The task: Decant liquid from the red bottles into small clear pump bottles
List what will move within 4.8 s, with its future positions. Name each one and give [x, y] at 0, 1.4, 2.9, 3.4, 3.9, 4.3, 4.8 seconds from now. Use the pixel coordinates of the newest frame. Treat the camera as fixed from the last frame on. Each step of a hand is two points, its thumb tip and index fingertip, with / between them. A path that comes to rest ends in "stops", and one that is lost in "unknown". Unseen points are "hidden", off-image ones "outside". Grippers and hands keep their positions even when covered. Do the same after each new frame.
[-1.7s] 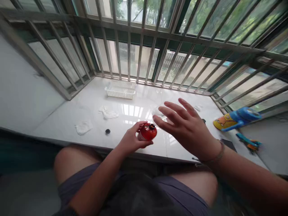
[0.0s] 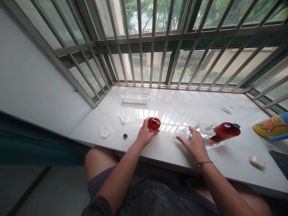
crumpled white tissue: [106, 132] [148, 144] [168, 152] [171, 151] [174, 151] stops
left hand: [159, 130]/[152, 118] [147, 153]/[150, 144] [167, 169]/[169, 155] [170, 166]/[172, 154] [174, 166]/[176, 153] [175, 167]/[178, 156] [176, 167]/[179, 156]
right hand: [177, 136]/[188, 127] [188, 146]/[190, 141] stops

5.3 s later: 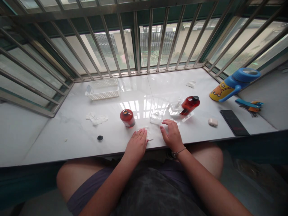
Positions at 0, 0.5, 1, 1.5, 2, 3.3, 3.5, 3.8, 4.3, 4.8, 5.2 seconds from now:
red bottle with white label: [128, 118] [128, 118] [128, 118] [128, 118] [128, 118] [128, 126] [127, 128] stops
square clear bottle: [157, 118] [157, 118] [157, 118] [157, 118] [157, 118] [150, 124] [147, 127] stops
small black bottle cap: [100, 138] [100, 138] [100, 138] [100, 138] [100, 138] [100, 138] [100, 138] [101, 139] [127, 141] [127, 122] [125, 124]
crumpled white tissue: [143, 135] [120, 135] [153, 141] [122, 143] [49, 147] [79, 141] stops
left hand: [147, 140]/[147, 131] [122, 141]/[119, 134] [156, 150]/[160, 142] [119, 140]/[121, 142] [51, 147]/[51, 146] [135, 131]/[127, 119] [129, 138]/[117, 121] [102, 138]/[101, 134] [123, 140]/[123, 132] [128, 137]/[118, 121] [133, 130]/[130, 120]
right hand: [162, 128]/[162, 123] [162, 128]/[162, 123] [162, 127]/[162, 123] [162, 128]/[163, 124] [162, 129]/[162, 124] [151, 127]/[156, 117] [149, 132]/[155, 119] [155, 137]/[163, 124] [128, 148]/[124, 139] [127, 125]/[122, 121] [125, 129]/[119, 122]

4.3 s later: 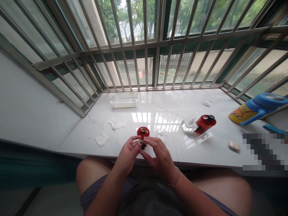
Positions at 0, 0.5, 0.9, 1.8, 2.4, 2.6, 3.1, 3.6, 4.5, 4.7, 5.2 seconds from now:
red bottle with dark label: [205, 124] [205, 124] [205, 124] [205, 124] [205, 124] [205, 124] [205, 124] [205, 124] [199, 117] [191, 113] [190, 113]
round clear pump bottle: [189, 125] [189, 125] [189, 125] [189, 125] [189, 125] [189, 125] [189, 125] [176, 117] [170, 110] stops
small black bottle cap: [143, 146] [143, 130] stops
left hand: [141, 143]/[140, 138] [143, 143]/[136, 127] [148, 137]/[146, 129] [150, 138]/[145, 127] [150, 137]/[144, 127] [150, 136]/[144, 126] [150, 136]/[143, 126] [150, 136]/[143, 126] [150, 136]/[143, 126] [150, 136]/[143, 127] [118, 128]/[118, 123]
right hand: [145, 151]/[143, 142] [144, 132]/[140, 127] [142, 135]/[138, 128] [142, 139]/[144, 127] [142, 141]/[146, 128] [146, 138]/[149, 128] [182, 132]/[187, 125] [175, 124]/[176, 114] [193, 120]/[209, 116] [189, 120]/[193, 118] [174, 136]/[175, 130]

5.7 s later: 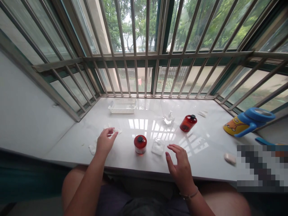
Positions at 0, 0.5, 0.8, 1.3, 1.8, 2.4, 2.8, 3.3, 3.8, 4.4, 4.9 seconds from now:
white pump head with tube: [111, 133] [161, 158] [167, 143] [163, 140] [159, 140] [158, 141] [159, 141] [159, 142] [159, 142] [158, 141] [163, 139]
left hand: [116, 132]/[114, 129] [164, 170]/[158, 153] [158, 166]/[160, 154] [158, 165]/[160, 148] [157, 166]/[160, 148] [156, 166]/[160, 148] [156, 165]/[160, 148] [156, 165]/[160, 148] [156, 165]/[160, 148] [155, 164]/[160, 148] [154, 168]/[160, 155]
right hand: [168, 154]/[168, 147] [165, 166]/[159, 157] [166, 144]/[168, 140] [159, 141]/[161, 138] [162, 143]/[165, 134] [167, 146]/[167, 138] [168, 146]/[168, 139] [168, 148]/[167, 139] [168, 147]/[168, 141] [158, 142]/[163, 136] [163, 140]/[165, 135]

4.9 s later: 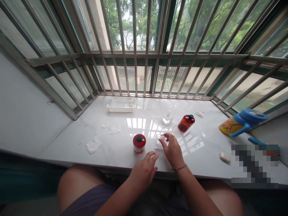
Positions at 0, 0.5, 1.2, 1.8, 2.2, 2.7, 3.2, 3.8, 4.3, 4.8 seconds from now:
red bottle with white label: [139, 143] [139, 143] [153, 147] [197, 137] [200, 135] stops
square clear bottle: [160, 143] [177, 129] stops
small black bottle cap: [139, 139] [139, 139] [157, 143] [205, 131] stops
crumpled white tissue: [93, 145] [93, 145] [93, 145] [93, 145] [93, 145] [93, 145] [95, 143] [129, 147] [135, 146] [170, 147]
white pump head with tube: [162, 138] [180, 126] stops
left hand: [153, 166]/[158, 154] [146, 166]/[142, 169] [140, 166]/[135, 177] [140, 165]/[133, 175] [135, 161]/[128, 171] [122, 152]/[117, 161] [100, 146]/[100, 149] [130, 153]/[134, 152] [141, 157]/[138, 146] [176, 154]/[171, 143]
right hand: [161, 139]/[164, 135] [165, 135]/[165, 129] [149, 149]/[152, 138] [192, 132]/[205, 127] [179, 134]/[179, 127] [176, 137]/[176, 131] [178, 148]/[178, 142] [179, 154]/[179, 150] [178, 155]/[178, 152] [180, 156]/[180, 152]

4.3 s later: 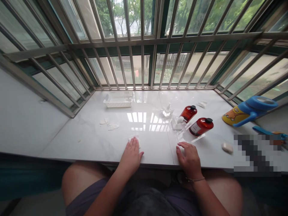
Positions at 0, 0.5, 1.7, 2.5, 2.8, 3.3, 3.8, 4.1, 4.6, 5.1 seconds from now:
crumpled white tissue: [134, 142] [170, 141] [168, 145] [165, 134] [144, 144] [117, 139] [137, 149] [95, 145] [93, 145] [93, 145]
left hand: [140, 152]/[138, 141] [176, 148]/[171, 136] [173, 153]/[172, 142] [172, 141]/[170, 132] [147, 153]/[147, 143] [124, 141]/[120, 134] [141, 160]/[142, 149] [100, 147]/[97, 143] [153, 123]/[151, 124] [169, 113]/[166, 106]
right hand: [178, 149]/[178, 145] [181, 150]/[180, 146] [184, 151]/[181, 147] [183, 151]/[180, 148] [183, 151]/[179, 148] [182, 151]/[179, 148] [182, 151]/[179, 149] [182, 151]/[179, 149] stops

